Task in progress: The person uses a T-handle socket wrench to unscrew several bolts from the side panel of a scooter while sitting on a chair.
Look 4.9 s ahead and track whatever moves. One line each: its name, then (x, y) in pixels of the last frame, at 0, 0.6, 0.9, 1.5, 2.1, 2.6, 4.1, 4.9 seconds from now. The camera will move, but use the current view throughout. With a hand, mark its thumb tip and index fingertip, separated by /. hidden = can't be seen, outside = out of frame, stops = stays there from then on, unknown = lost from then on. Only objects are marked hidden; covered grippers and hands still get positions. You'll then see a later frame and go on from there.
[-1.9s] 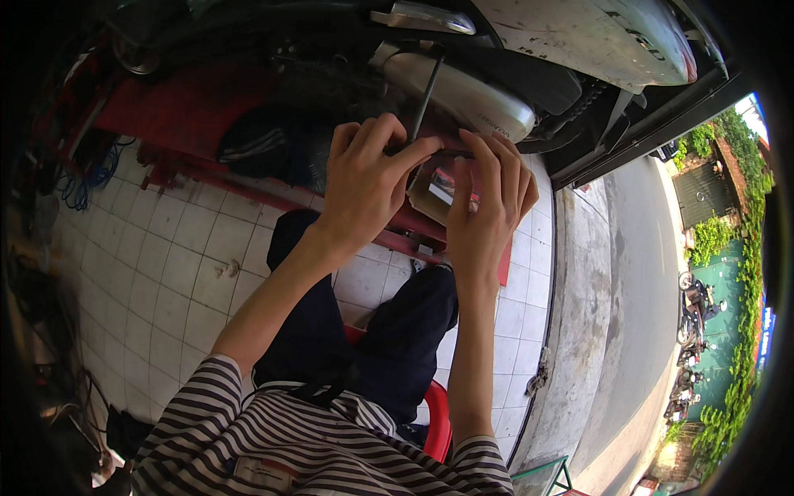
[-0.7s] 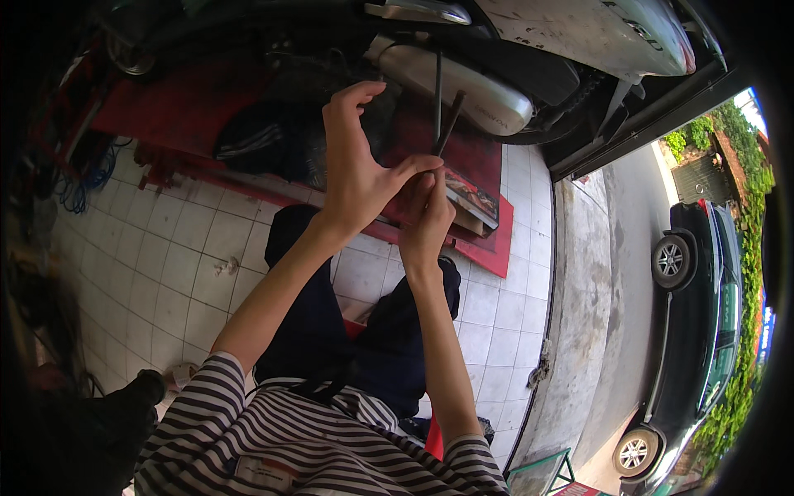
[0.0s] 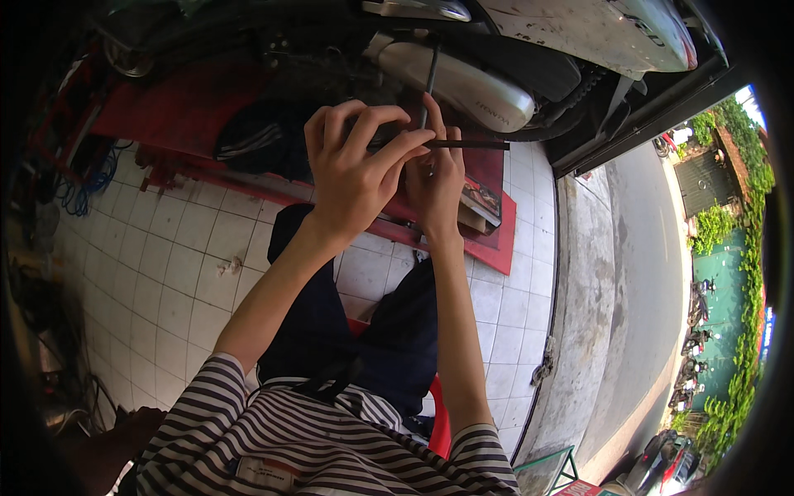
T-handle socket wrench: (426, 109) (418, 111) (430, 114) (431, 118) (422, 114) (438, 120) (438, 111) (434, 107)
left hand: (418, 146)/(423, 133) (410, 154)/(411, 136) (369, 118)/(356, 95) (427, 100)/(431, 112) (420, 99)/(417, 113) (434, 100)/(437, 118) (434, 90)/(443, 96) (435, 88)/(440, 98)
right hand: (421, 156)/(426, 103) (461, 161)/(466, 140) (446, 170)/(456, 169) (401, 170)/(407, 176) (392, 160)/(381, 149) (449, 174)/(485, 147) (395, 164)/(410, 130) (419, 162)/(430, 126)

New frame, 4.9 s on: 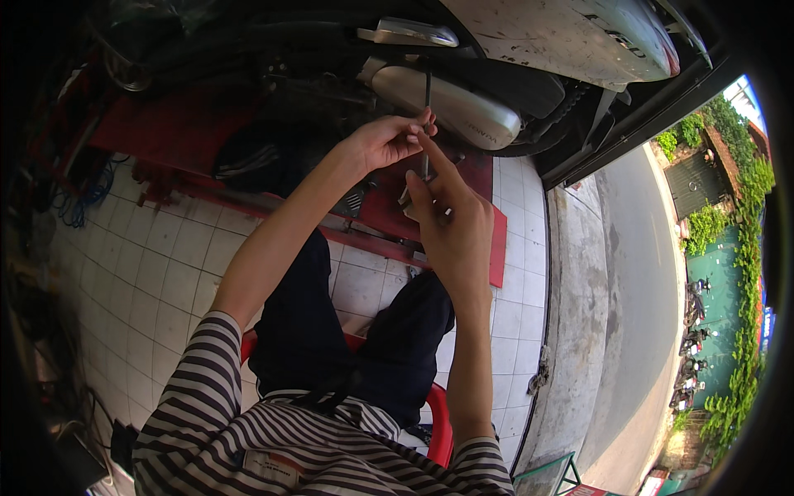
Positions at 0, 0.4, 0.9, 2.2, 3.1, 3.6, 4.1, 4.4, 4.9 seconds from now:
T-handle socket wrench: (427, 131) (430, 136) (448, 131) (429, 122) (437, 129) (435, 122) (443, 117) (428, 102) (416, 114)
left hand: (428, 112)/(432, 121) (429, 111)/(438, 113) (447, 112)/(449, 119) (429, 94)/(439, 103) (434, 109)/(444, 107) (430, 113)/(441, 112) (436, 104)/(444, 110) (416, 128)/(440, 136) (393, 171)/(397, 172)
right hand: (413, 186)/(423, 151) (443, 184)/(460, 159) (420, 190)/(419, 192) (397, 176)/(401, 193) (454, 196)/(466, 180) (426, 160)/(429, 138) (450, 149)/(438, 118) (421, 130)/(411, 109) (427, 130)/(442, 110)

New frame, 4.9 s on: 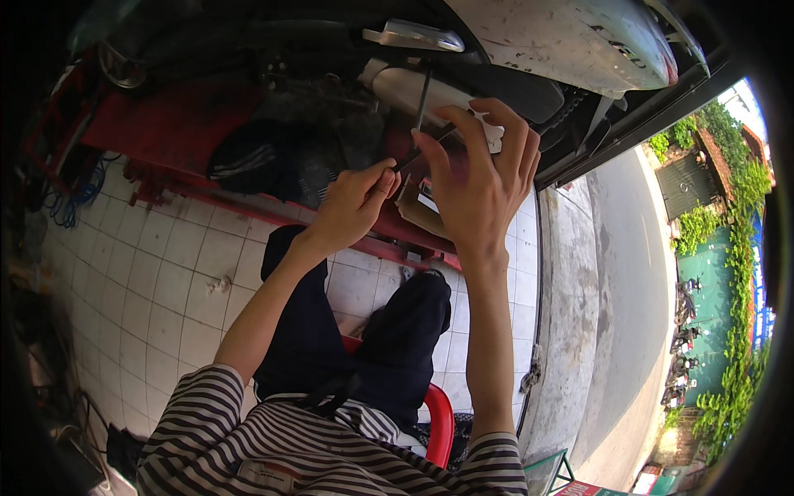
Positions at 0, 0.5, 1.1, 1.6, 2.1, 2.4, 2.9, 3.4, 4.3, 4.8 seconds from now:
T-handle socket wrench: (419, 119) (425, 129) (427, 132) (415, 181) (418, 318) (424, 371) (400, 335) (487, 275) (516, 193) (518, 188)
left hand: (394, 175)/(397, 175) (396, 178)/(393, 175) (394, 180)/(396, 182) (350, 238)/(354, 232) (355, 339)/(351, 337) (364, 350)/(343, 342) (348, 302)/(337, 332) (429, 307)/(432, 315) (513, 241)/(513, 239) (521, 237)/(518, 234)
right hand: (432, 136)/(449, 117) (468, 152)/(478, 154) (475, 161)/(481, 166) (379, 230)/(378, 219) (357, 353)/(358, 337) (354, 358)/(357, 339) (453, 357)/(481, 356) (482, 270)/(464, 279) (514, 186)/(506, 196) (514, 184)/(510, 194)

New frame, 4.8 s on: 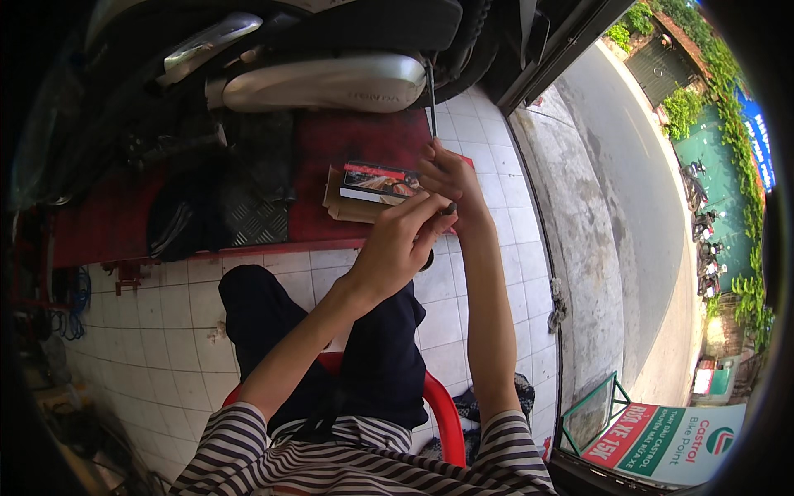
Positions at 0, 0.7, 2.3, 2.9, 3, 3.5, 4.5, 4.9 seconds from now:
T-handle socket wrench: (435, 146) (437, 142) (447, 157) (446, 153) (444, 151) (461, 144) stops
left hand: (452, 216)/(450, 212) (460, 211)/(454, 205) (479, 239)/(457, 252) (475, 205)/(475, 234) (460, 190)/(462, 221) (441, 106)/(455, 116) (455, 108)/(449, 117) (458, 105)/(452, 113)
right hand: (437, 140)/(432, 156) (438, 136)/(430, 153) (445, 209)/(450, 222) (496, 221)/(491, 202) (482, 211)/(455, 196) (473, 169)/(475, 181) (459, 177)/(467, 197) (462, 179)/(473, 193)

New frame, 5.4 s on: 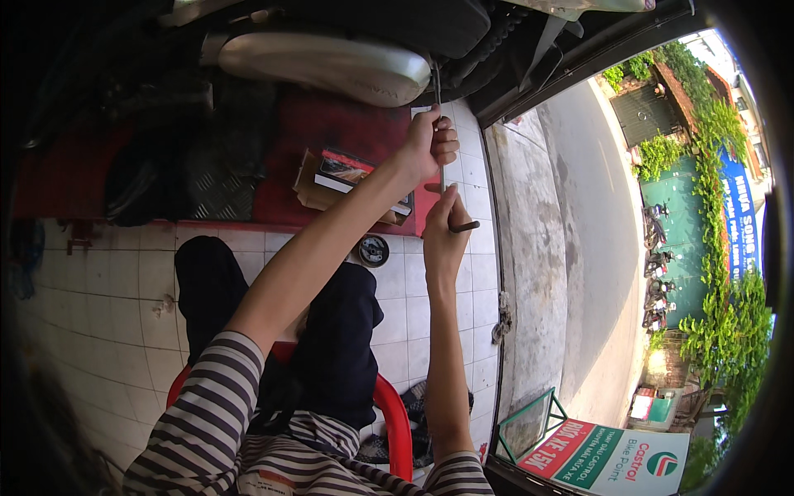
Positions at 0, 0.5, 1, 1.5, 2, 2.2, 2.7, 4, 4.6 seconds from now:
T-handle socket wrench: (442, 161) (445, 157) (450, 156) (455, 156) (444, 162) (446, 161) (449, 152) (235, 343) (231, 344)
left hand: (443, 107)/(439, 126) (449, 111)/(438, 122) (449, 104)/(442, 124) (450, 104)/(444, 126) (440, 97)/(441, 122) (441, 97)/(445, 123) (447, 103)/(446, 125) (203, 324)/(217, 329) (208, 323)/(220, 330)
right hand: (448, 187)/(434, 194) (445, 190)/(447, 197) (448, 195)/(455, 194) (453, 196)/(459, 196) (451, 185)/(432, 199) (450, 184)/(435, 198) (454, 194)/(456, 199) (340, 308)/(332, 299) (377, 197)/(383, 181)

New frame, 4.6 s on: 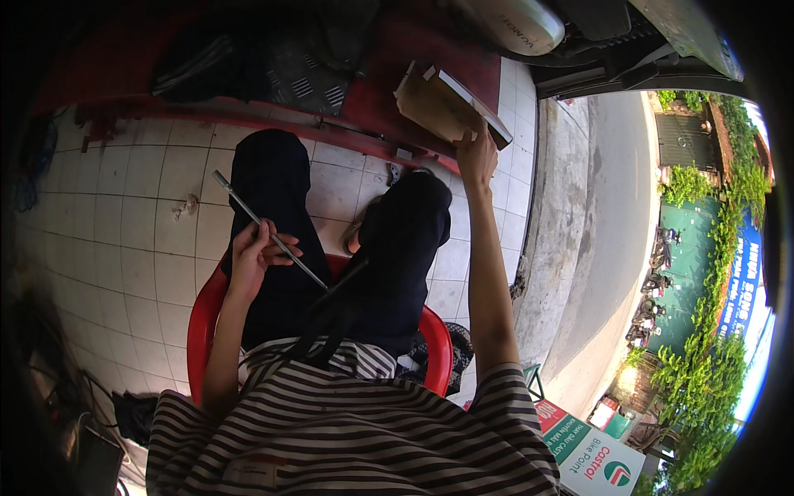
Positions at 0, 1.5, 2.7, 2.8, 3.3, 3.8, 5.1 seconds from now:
T-handle socket wrench: (285, 250) (291, 244) (289, 246) (288, 246) (395, 158) (478, 79) (502, 80)
small metal bolt: hidden (492, 32) outside outside outside outside hidden
left hand: (262, 222)/(274, 232) (269, 219)/(280, 231) (269, 222)/(280, 232) (269, 221)/(280, 232) (400, 122)/(401, 148) (502, 27)/(500, 51) (521, 34)/(514, 56)
right hand: (467, 130)/(476, 118) (498, 47)/(491, 43) outside outside outside outside (463, 164)/(501, 110)

